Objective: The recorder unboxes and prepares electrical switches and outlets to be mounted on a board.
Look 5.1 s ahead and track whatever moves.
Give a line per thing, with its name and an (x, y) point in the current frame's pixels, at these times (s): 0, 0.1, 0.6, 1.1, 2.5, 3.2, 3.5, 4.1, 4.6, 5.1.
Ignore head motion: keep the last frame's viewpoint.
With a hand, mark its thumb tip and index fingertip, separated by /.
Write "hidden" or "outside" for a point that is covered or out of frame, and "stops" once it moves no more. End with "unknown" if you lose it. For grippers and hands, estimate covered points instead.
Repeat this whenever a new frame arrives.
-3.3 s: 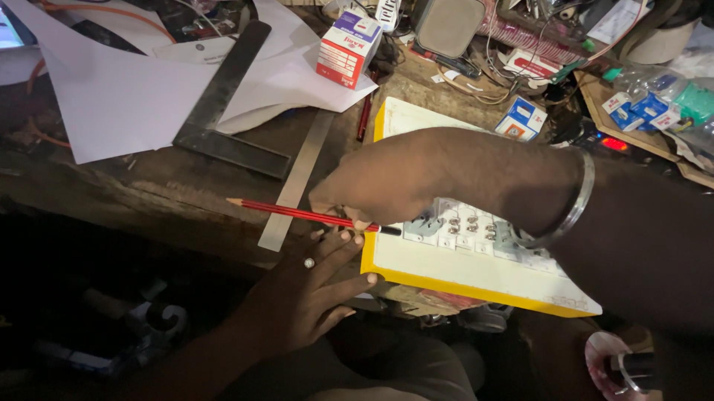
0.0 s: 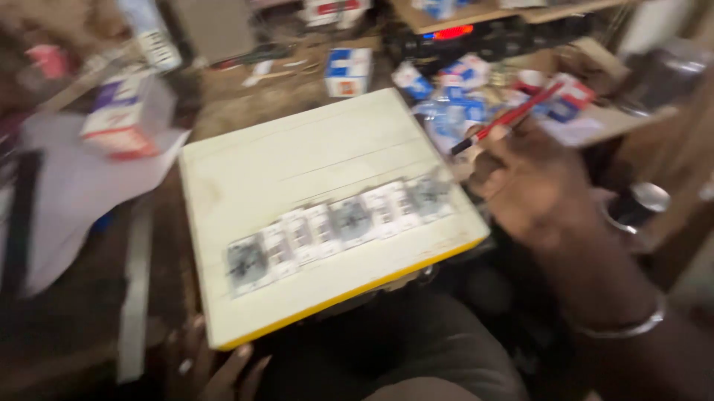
red pencil with black end: (508, 117) (461, 83) (69, 289) (118, 321) (296, 64) (541, 170) (530, 169) (511, 169) stops
left hand: (263, 362)/(241, 347) (263, 355)/(245, 334) (238, 374)/(239, 338) (241, 374)/(238, 338) (253, 375)/(248, 337) (299, 332)/(272, 308) (295, 314)/(252, 267) (267, 308)/(206, 263) (241, 302)/(216, 270) (250, 308)/(220, 270)
right hand: (499, 142)/(497, 126) (459, 121)/(448, 99) (152, 287)/(148, 272) (153, 298)/(150, 300) (311, 90)/(285, 66) (526, 185)/(515, 178) (514, 178)/(504, 166) (491, 181)/(489, 170) (490, 182)/(491, 174) (490, 182)/(488, 177)

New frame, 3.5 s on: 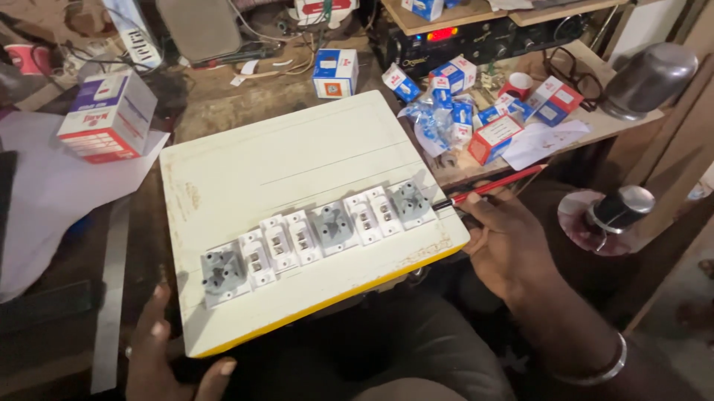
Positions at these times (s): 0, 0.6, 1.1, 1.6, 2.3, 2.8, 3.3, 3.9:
red pencil with black end: (491, 186) (469, 188) (471, 191) (469, 192) (439, 172) hidden hidden (268, 337)
left hand: (235, 356)/(171, 318) (204, 352)/(127, 310) (181, 343)/(155, 307) (187, 351)/(156, 309) (157, 364)/(105, 323) (164, 371)/(119, 331) (198, 367)/(129, 328) (192, 375)/(135, 335)
right hand: (473, 197)/(464, 181) (447, 201)/(445, 188) (447, 202)/(448, 193) (445, 202)/(444, 196) (440, 176)/(433, 166) unknown

